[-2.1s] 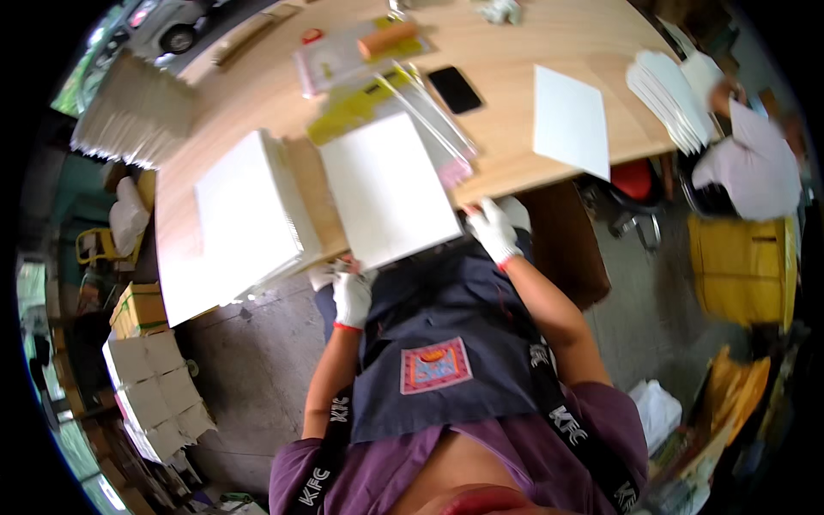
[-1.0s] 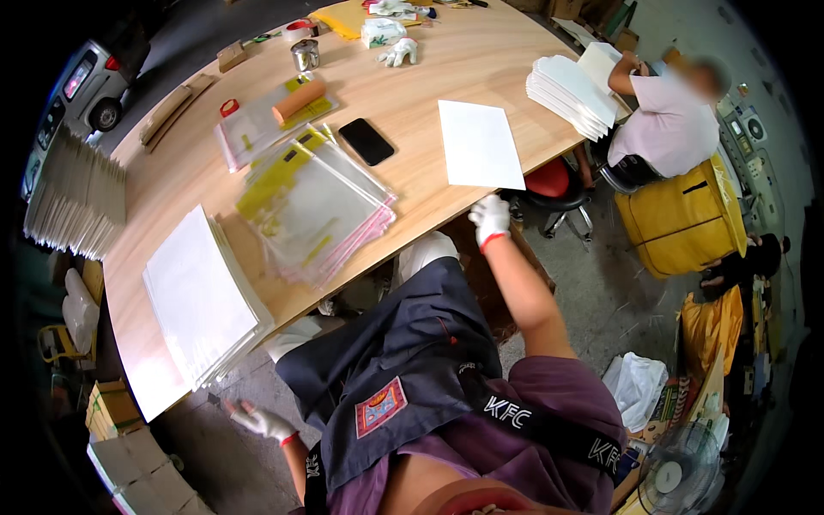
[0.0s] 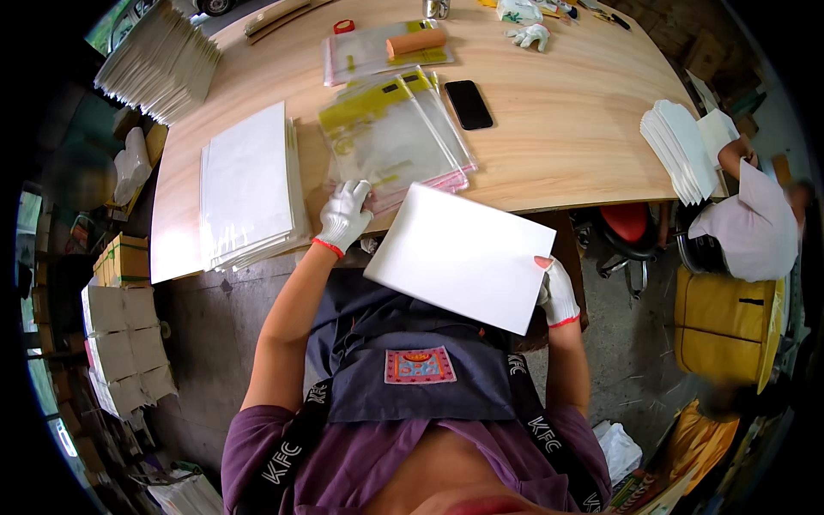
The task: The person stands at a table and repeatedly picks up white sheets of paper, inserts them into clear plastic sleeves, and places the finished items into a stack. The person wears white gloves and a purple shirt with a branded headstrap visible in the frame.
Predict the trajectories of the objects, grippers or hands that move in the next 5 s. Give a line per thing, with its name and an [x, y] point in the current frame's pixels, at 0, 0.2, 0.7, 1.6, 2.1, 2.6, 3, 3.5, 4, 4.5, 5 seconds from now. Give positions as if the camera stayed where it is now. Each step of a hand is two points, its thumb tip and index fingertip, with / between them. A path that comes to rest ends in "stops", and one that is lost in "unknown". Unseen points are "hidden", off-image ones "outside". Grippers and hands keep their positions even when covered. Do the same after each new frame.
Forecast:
white paper sheet: [463, 256] [464, 229] [446, 219] [399, 166] [396, 172] [394, 177] [386, 186] [245, 170] [254, 189] stops
clear plastic sleeve: [390, 139] [381, 133] [378, 133] [403, 168] [399, 175] [397, 183] [387, 188] [249, 172] [258, 191] stops
left hand: [364, 205]/[367, 195] [363, 198]/[363, 195] [382, 201]/[360, 174] [391, 248]/[399, 246] [366, 244]/[373, 246] [365, 254]/[365, 247] [345, 249]/[343, 240] [214, 250]/[206, 235] [216, 205]/[209, 203] [224, 280]/[241, 273] [217, 275]/[235, 264]
right hand: [537, 257]/[522, 246] [533, 256]/[524, 245] [513, 261]/[502, 252] [406, 251]/[399, 244] [470, 219]/[463, 227] [484, 253]/[488, 239] [460, 224]/[461, 229] [325, 208]/[324, 212] [279, 148]/[306, 131] [260, 115]/[280, 108] [262, 107]/[277, 104]

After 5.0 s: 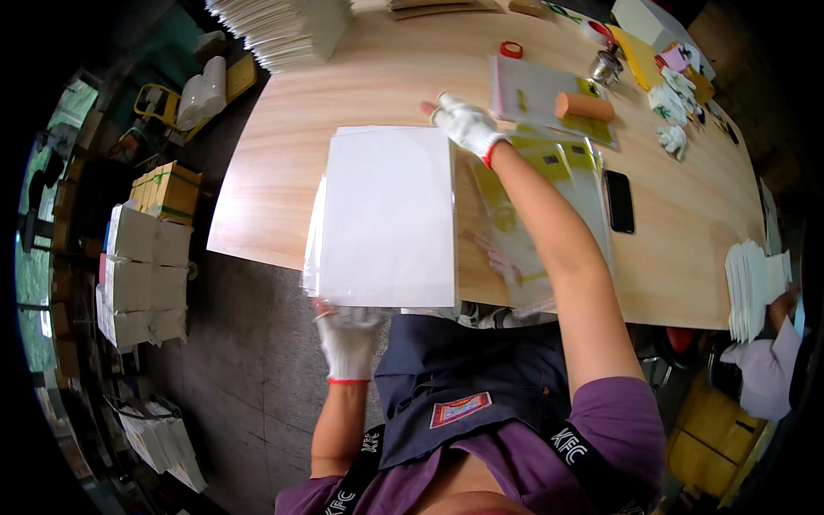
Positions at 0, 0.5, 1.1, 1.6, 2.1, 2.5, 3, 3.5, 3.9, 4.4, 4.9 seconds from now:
white paper sheet: [389, 216] [375, 203] [378, 213] stops
clear plastic sleeve: [389, 219] [374, 206] hidden hidden hidden hidden hidden hidden hidden hidden hidden
left hand: [315, 296]/[333, 282] [313, 251]/[313, 240] [452, 308]/[472, 290] [521, 251]/[525, 215] [493, 222]/[473, 199] [483, 228]/[477, 208] [477, 230]/[475, 222] [480, 234]/[472, 220] [636, 304]/[654, 283] [685, 274]/[682, 279] [717, 266]/[717, 269]
right hand: [421, 116]/[430, 115] [418, 235]/[441, 210] [468, 373]/[463, 384] [506, 386]/[500, 392] [517, 389]/[509, 392] [601, 266]/[607, 257] [589, 262]/[590, 268] [624, 299]/[621, 290] [609, 359]/[606, 354] [688, 354]/[687, 347] [748, 329]/[745, 320]

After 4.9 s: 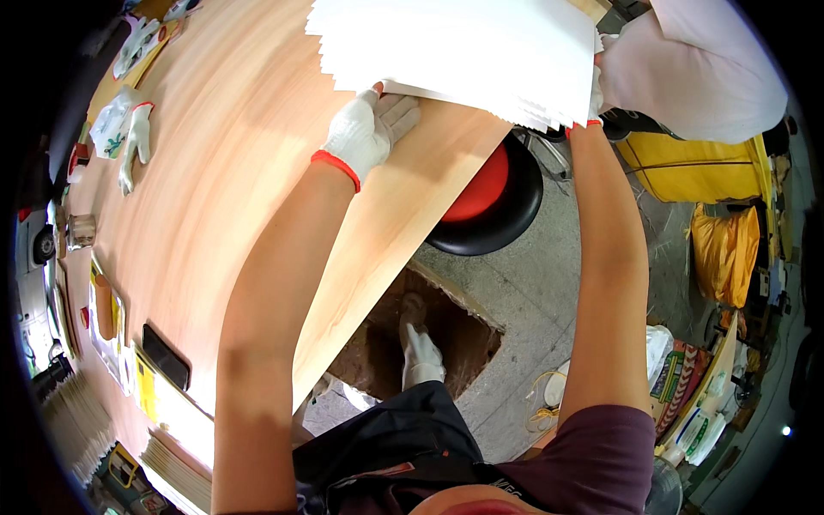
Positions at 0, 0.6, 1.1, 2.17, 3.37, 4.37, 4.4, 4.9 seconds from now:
fanned stack of white sheets: [457, 51] [443, 73] [281, 200] [186, 410] [212, 360] stops
left hand: [370, 92]/[385, 89] [355, 83]/[365, 78] [269, 171]/[278, 162] [190, 354]/[189, 333] [341, 495]/[325, 482] [335, 503]/[323, 489] [335, 503]/[322, 489] [345, 473]/[337, 465]
right hand: [588, 57]/[568, 49] [581, 63]/[557, 57] [532, 147]/[513, 129] [405, 339]/[394, 314] [246, 423]/[236, 407] [249, 422]/[229, 416] [251, 421]/[232, 414] [254, 429]/[234, 423]

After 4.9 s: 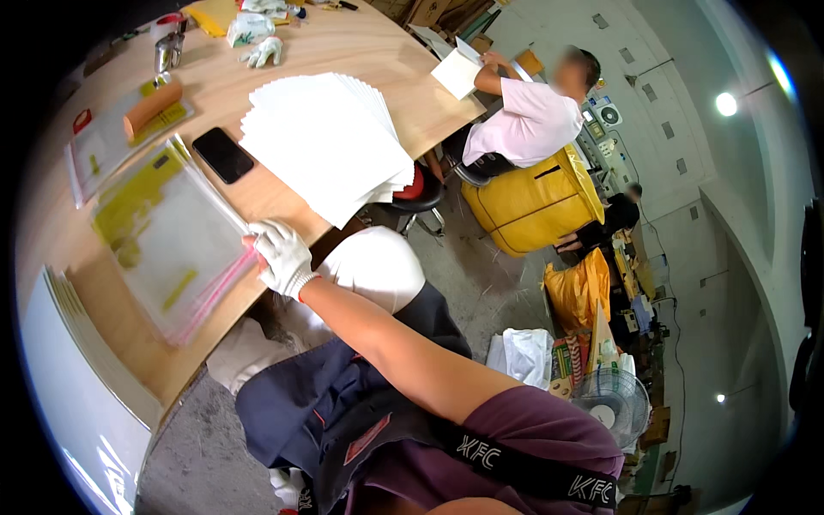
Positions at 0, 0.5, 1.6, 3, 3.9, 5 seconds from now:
right hand: [265, 262]/[255, 240] [263, 264]/[251, 243] [262, 265]/[252, 242] [334, 345]/[335, 344] [347, 380]/[343, 374] [340, 378]/[340, 375]

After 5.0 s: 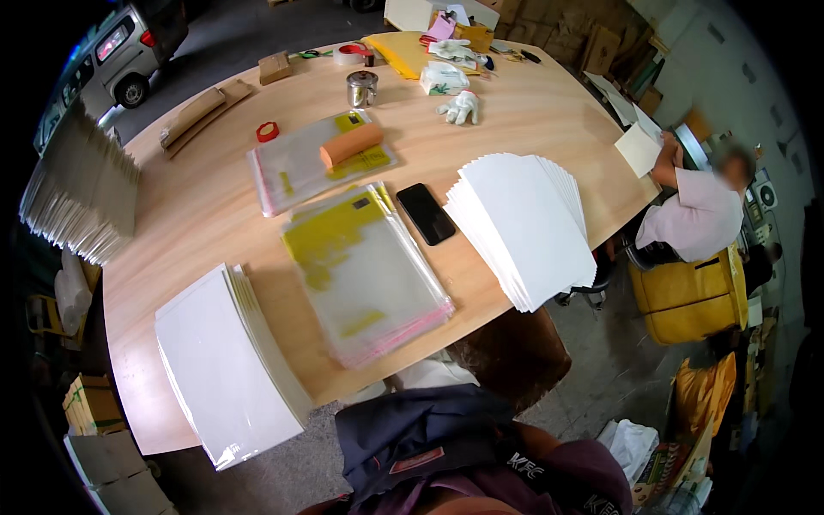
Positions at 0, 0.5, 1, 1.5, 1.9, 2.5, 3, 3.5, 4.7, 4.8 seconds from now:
right hand: [464, 420]/[465, 417] [495, 413]/[496, 411] [538, 312]/[530, 317] [481, 365]/[482, 351] [463, 380]/[468, 362] [472, 394]/[472, 388] [459, 388]/[463, 382] [449, 399]/[450, 390] [455, 397]/[457, 390] [454, 397]/[457, 391]

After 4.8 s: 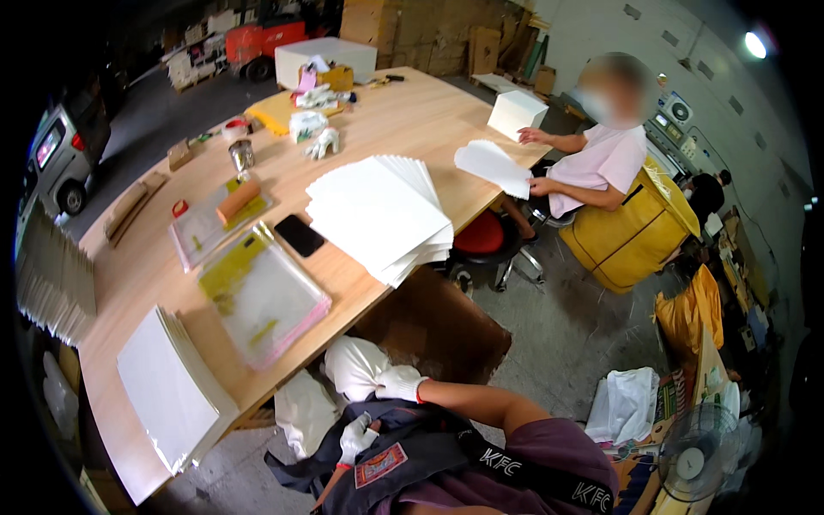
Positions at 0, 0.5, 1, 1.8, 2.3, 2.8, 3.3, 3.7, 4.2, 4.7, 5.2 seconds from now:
white paper sheet: hidden [378, 213] [378, 213] [378, 213] [378, 213] [378, 213] [378, 213] [382, 210] [382, 207] [395, 226] [356, 359]
left hand: [378, 422]/[371, 427] [387, 425]/[380, 426] [378, 424]/[370, 424] [345, 412]/[340, 409] [345, 326]/[348, 316] [367, 279]/[365, 267] [366, 286]/[363, 277] [340, 364]/[345, 358] [317, 379]/[321, 372] [271, 353]/[264, 342] [257, 352]/[254, 340]
right hand: [379, 391]/[383, 386] [385, 392]/[392, 387] [368, 385]/[373, 378] [397, 255]/[390, 275] [424, 271]/[421, 271] [414, 280]/[412, 273] [427, 253]/[424, 261] [405, 242]/[404, 250] [409, 237]/[410, 245] [437, 248]/[431, 248] [421, 327]/[399, 324]

